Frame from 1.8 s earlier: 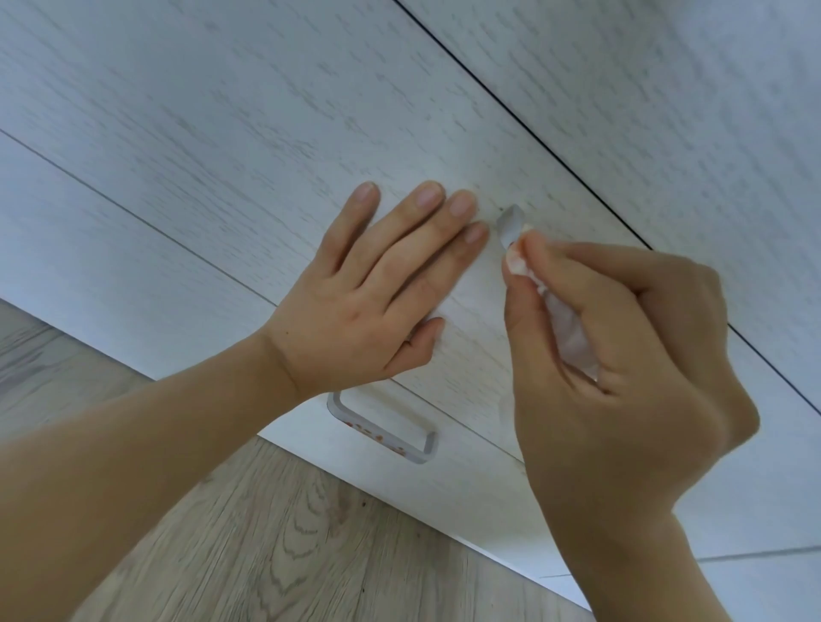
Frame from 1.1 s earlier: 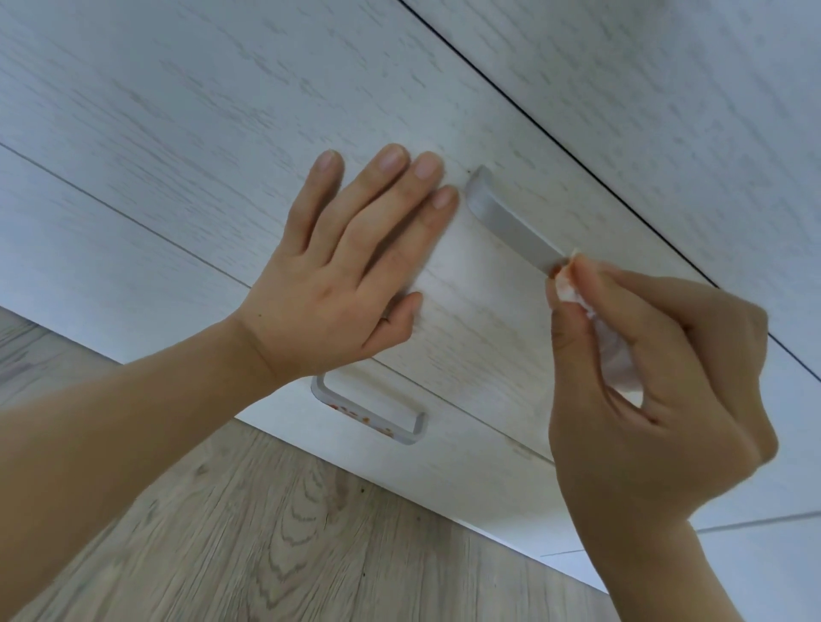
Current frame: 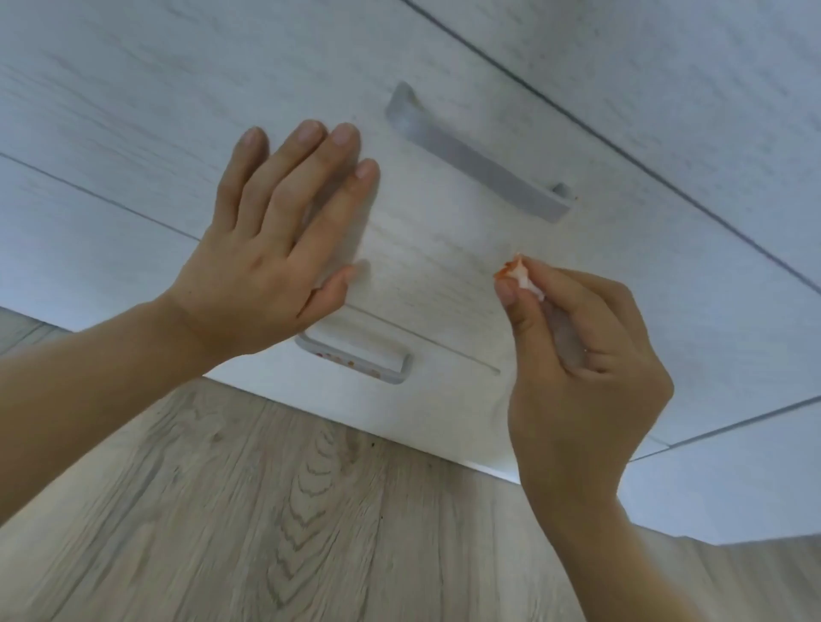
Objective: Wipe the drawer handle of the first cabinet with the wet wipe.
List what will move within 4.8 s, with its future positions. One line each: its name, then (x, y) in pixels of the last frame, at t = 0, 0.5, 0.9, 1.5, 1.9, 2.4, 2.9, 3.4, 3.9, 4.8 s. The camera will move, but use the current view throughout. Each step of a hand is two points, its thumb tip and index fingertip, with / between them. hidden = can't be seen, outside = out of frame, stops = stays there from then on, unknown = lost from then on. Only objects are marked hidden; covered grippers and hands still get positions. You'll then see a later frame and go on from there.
white wet wipe: (529, 285) (422, 436) (401, 441) (414, 436) (399, 429) (412, 411) (401, 388) (409, 398) (405, 388) (366, 364)
left hand: (350, 238)/(347, 137) (306, 316)/(304, 234) (312, 332)/(303, 243) (313, 351)/(303, 268) (319, 354)/(303, 271) (316, 352)/(291, 290) (330, 341)/(287, 287) stops
right hand: (511, 282)/(541, 251) (415, 375)/(417, 368) (404, 380)/(410, 362) (418, 381)/(421, 360) (414, 380)/(418, 361) (396, 376)/(401, 362) (393, 370)/(396, 361) (384, 372)/(386, 365) (373, 363)/(370, 356) (369, 360)/(374, 348)

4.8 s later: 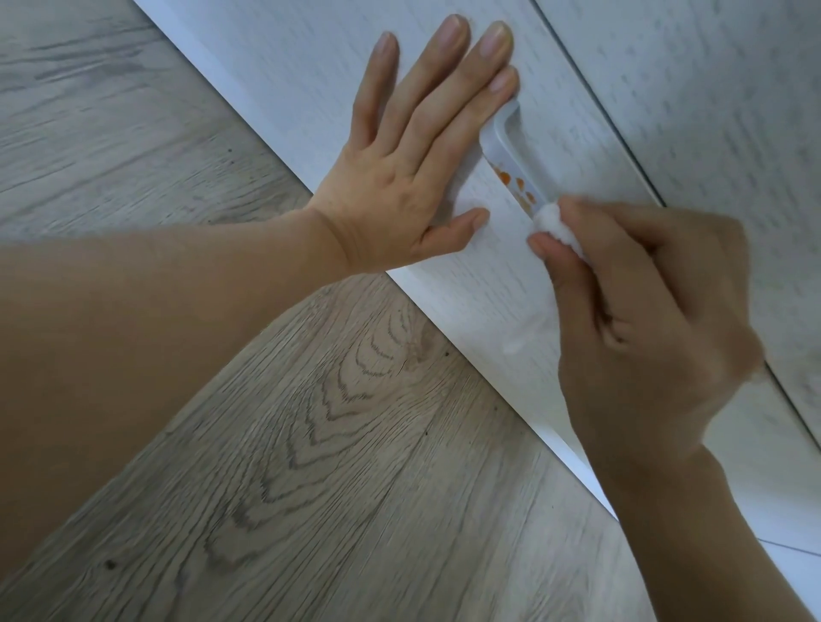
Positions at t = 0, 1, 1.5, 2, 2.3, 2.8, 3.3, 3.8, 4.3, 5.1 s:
white wet wipe: (559, 231) (647, 205) (580, 246) (557, 222) (543, 213) (542, 213) (547, 220) (547, 213) (537, 200) (494, 178)
left hand: (492, 183)/(491, 52) (489, 185)/(489, 59) (489, 183)/(491, 58) (488, 185)/(487, 57) (486, 187)/(488, 61) (486, 186)/(486, 57) (483, 185)/(485, 59) (480, 187)/(489, 58) (476, 186)/(486, 64) (478, 196)/(474, 28)
right hand: (574, 224)/(584, 211) (643, 143)/(641, 148) (561, 229)/(590, 202) (566, 221)/(588, 181) (568, 223)/(576, 187) (544, 213)/(563, 189) (548, 209)/(564, 189) (555, 210)/(570, 191) (527, 185)/(560, 153) (506, 177)/(510, 167)

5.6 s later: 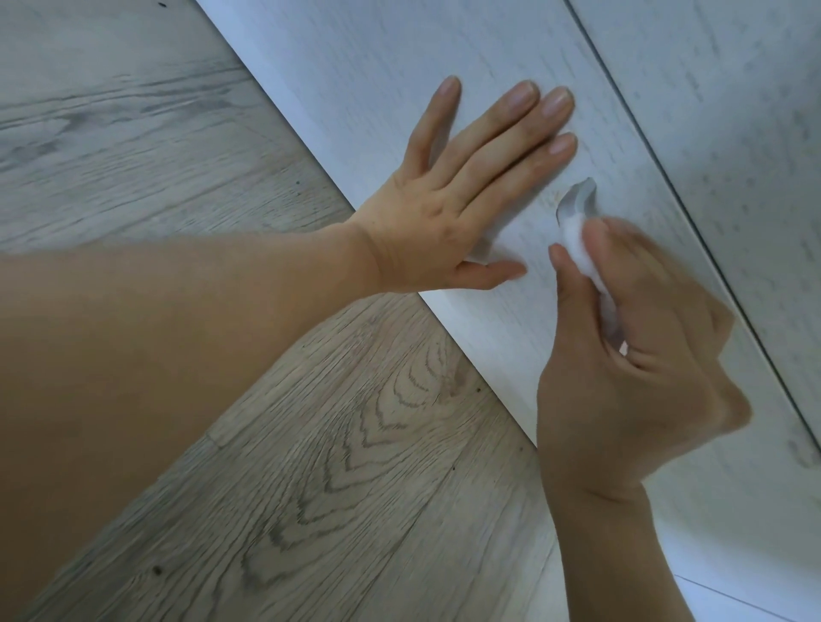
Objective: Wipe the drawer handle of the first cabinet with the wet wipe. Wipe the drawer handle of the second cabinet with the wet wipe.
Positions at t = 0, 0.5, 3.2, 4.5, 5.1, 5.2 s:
white wet wipe: (585, 260) (590, 265) (605, 304) (637, 280) hidden hidden
left hand: (532, 250)/(543, 121) (530, 246)/(553, 110) (536, 245)/(537, 120) (511, 233)/(537, 64) unknown
right hand: (574, 250)/(620, 232) (574, 248)/(624, 234) (616, 252)/(614, 256) (646, 251)/(654, 227) unknown

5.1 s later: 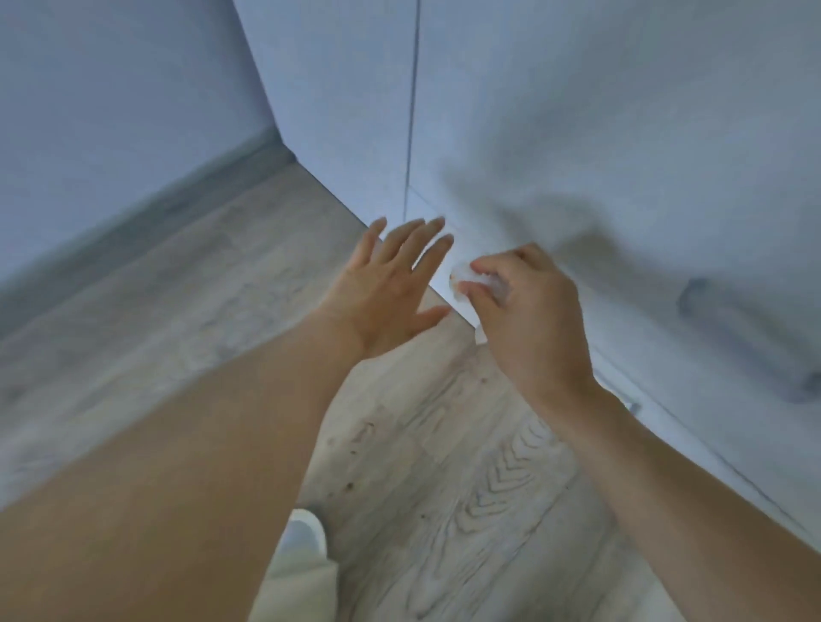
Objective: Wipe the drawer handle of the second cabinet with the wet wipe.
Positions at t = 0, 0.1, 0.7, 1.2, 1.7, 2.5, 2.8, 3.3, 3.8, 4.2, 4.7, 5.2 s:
white wet wipe: (475, 282) (463, 233) hidden hidden hidden hidden hidden hidden hidden hidden hidden hidden
left hand: (451, 302)/(446, 224) (432, 251)/(422, 162) unknown
right hand: (466, 282)/(470, 266) (453, 224)/(452, 214) unknown

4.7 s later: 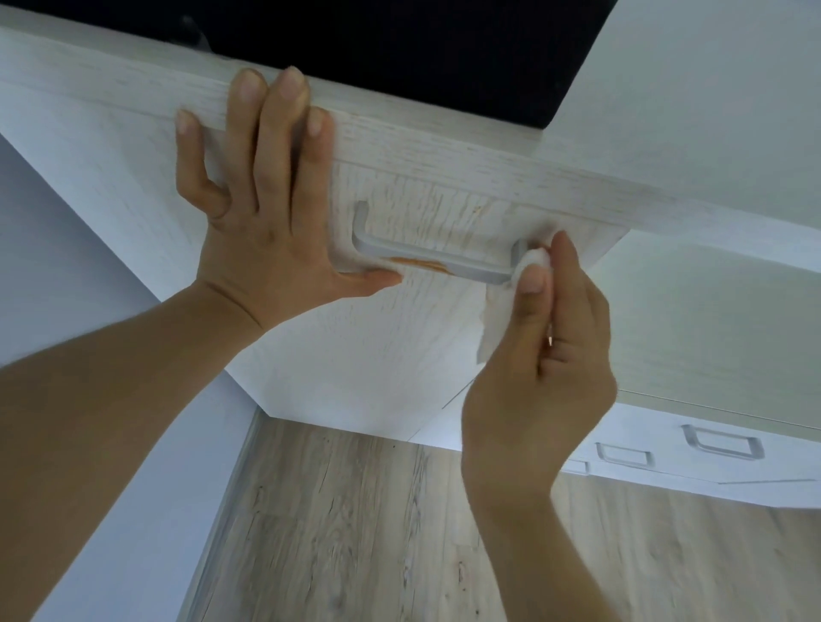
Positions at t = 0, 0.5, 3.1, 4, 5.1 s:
white wet wipe: (513, 290) (541, 278) hidden (463, 274) hidden
right hand: (535, 265)/(556, 229) (517, 273)/(556, 245) unknown

